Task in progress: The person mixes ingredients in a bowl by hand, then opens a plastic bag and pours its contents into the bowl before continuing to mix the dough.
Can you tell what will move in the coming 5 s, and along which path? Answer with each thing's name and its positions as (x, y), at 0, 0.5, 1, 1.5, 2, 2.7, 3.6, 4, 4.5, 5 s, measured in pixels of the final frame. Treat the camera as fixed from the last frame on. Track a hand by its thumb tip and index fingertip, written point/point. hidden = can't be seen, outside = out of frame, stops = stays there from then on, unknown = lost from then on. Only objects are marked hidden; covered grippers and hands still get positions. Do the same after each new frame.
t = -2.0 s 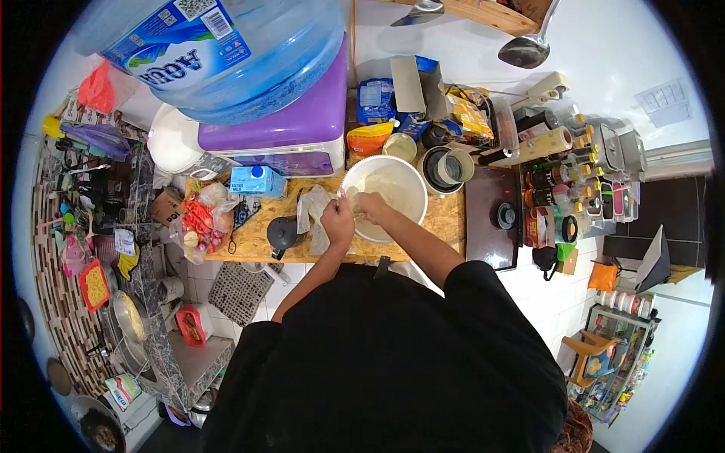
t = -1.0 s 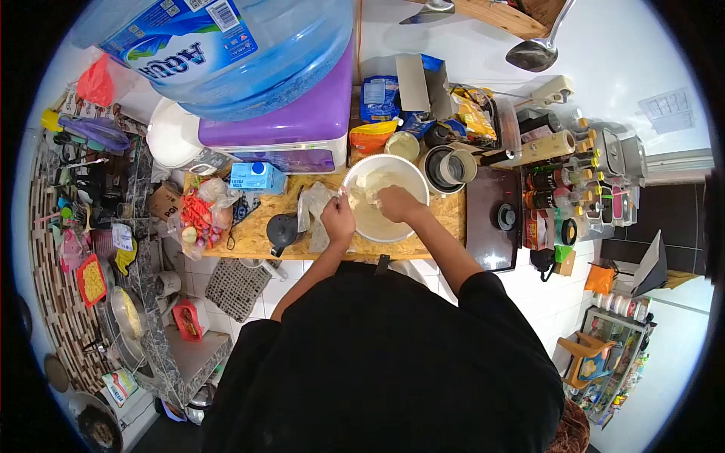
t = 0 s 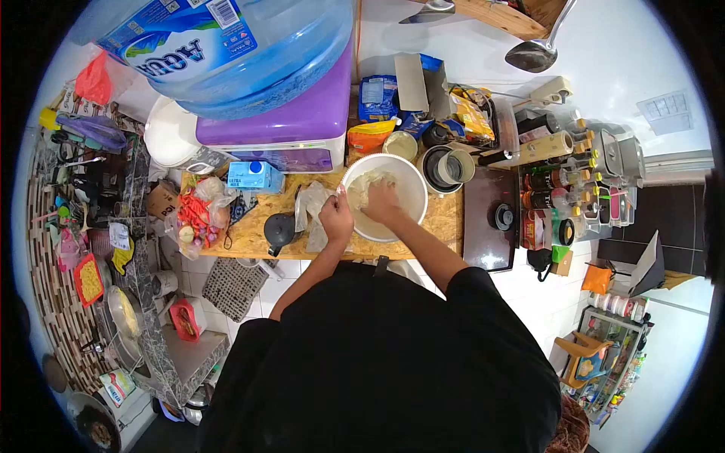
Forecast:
pale dough: (365, 188) (364, 204) (364, 195) (363, 191) (365, 191) (365, 200) (357, 199) (369, 193) (365, 197) (365, 188)
right hand: (368, 197)/(374, 185) (377, 216)/(376, 212) (374, 210)/(376, 196) (356, 198)/(360, 191) (375, 198)/(381, 188) (376, 213)/(376, 208) (357, 185)/(349, 185) (381, 178)/(371, 181) (378, 203)/(380, 200) (366, 198)/(366, 192)

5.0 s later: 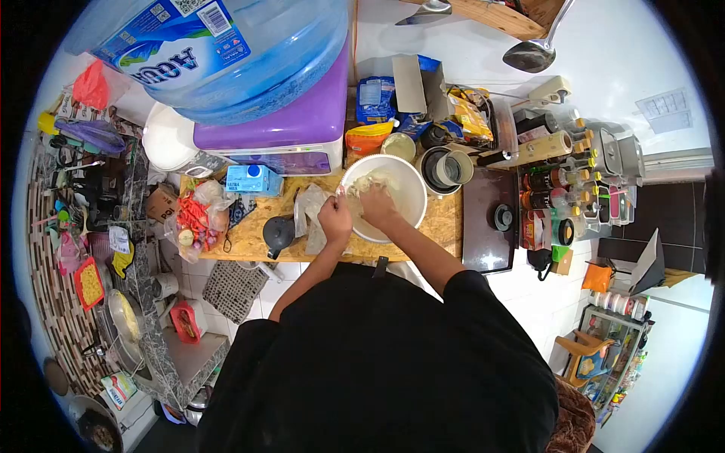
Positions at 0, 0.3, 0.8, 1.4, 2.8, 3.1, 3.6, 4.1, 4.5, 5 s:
pale dough: (364, 190) (370, 193) (357, 197) (368, 202) (360, 192) (366, 208) (364, 203) (371, 204) (358, 204) (364, 189)
right hand: (365, 200)/(364, 194) (383, 203)/(387, 199) (352, 206)/(354, 204) (378, 214)/(380, 213) (355, 201)/(358, 193) (377, 224)/(378, 218) (371, 226)/(373, 221) (376, 220)/(381, 216) (354, 200)/(352, 204) (371, 185)/(374, 189)

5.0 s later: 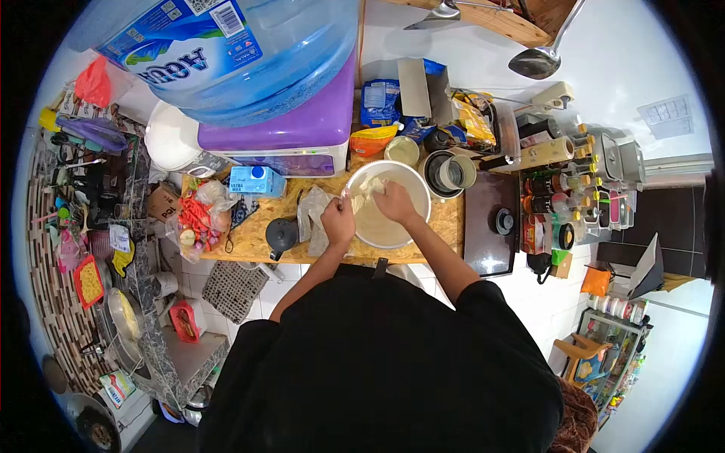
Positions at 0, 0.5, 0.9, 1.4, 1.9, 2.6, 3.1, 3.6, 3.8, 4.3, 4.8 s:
pale dough: (367, 191) (369, 192) (362, 205) (364, 192) (369, 202) (368, 212) (363, 194) (372, 199) stops
right hand: (374, 188)/(378, 192) (373, 196)/(380, 190) (366, 216)/(365, 211) (360, 196)/(366, 191) (381, 217)/(382, 213) (370, 220)/(376, 220) (368, 177)/(359, 180) (378, 211)/(382, 203) (387, 208)/(388, 199) (395, 200)/(391, 197) (380, 213)/(384, 197)

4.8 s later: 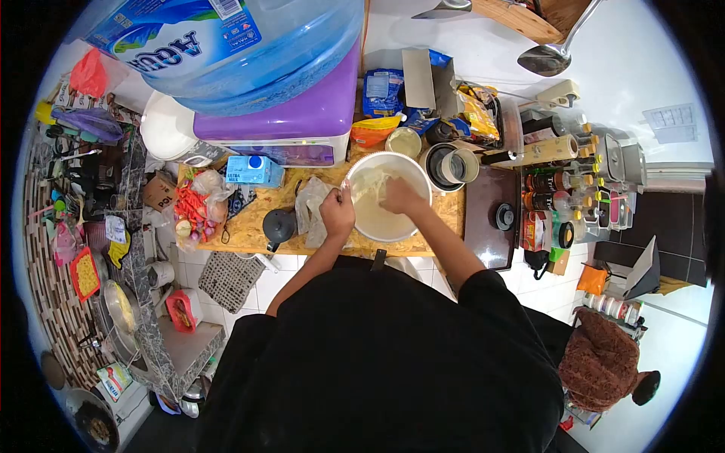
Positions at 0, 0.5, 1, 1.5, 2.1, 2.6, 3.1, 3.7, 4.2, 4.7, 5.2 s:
pale dough: (373, 188) (365, 200) (377, 189) (363, 206) (372, 184) (368, 202) (379, 196) (369, 195) (375, 191) (378, 187) (370, 193)
right hand: (380, 205)/(385, 189) (371, 212)/(372, 206) (383, 194)/(387, 185) (354, 203)/(359, 212) (373, 190)/(379, 186) (379, 214)/(376, 212) (396, 198)/(394, 189) (375, 210)/(379, 203) (385, 199)/(389, 192) (390, 184)/(395, 183) (370, 203)/(376, 197)

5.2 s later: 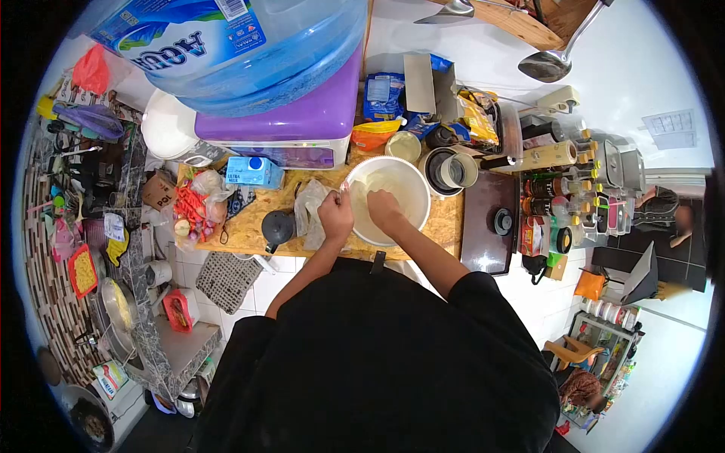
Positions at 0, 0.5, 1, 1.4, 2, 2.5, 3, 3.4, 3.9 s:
right hand: (369, 206)/(375, 200) (385, 209)/(386, 198) (369, 199)/(373, 190) (381, 206)/(387, 197) (372, 210)/(374, 203) (377, 200)/(384, 186) (382, 201)/(388, 193) (359, 200)/(360, 190) (370, 205)/(367, 197)

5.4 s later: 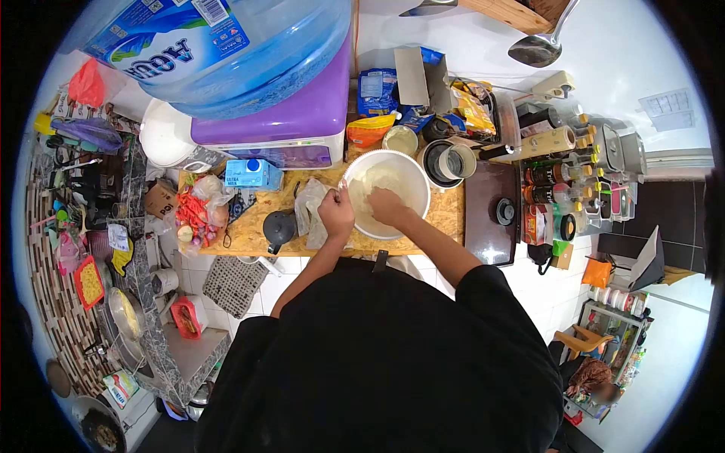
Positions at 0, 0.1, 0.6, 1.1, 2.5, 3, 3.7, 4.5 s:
right hand: (374, 206)/(373, 198) (387, 210)/(384, 204) (371, 192)/(376, 179) (380, 206)/(380, 196) (384, 220)/(379, 212) (377, 201)/(381, 185) (369, 202)/(365, 191) (374, 208)/(372, 197)

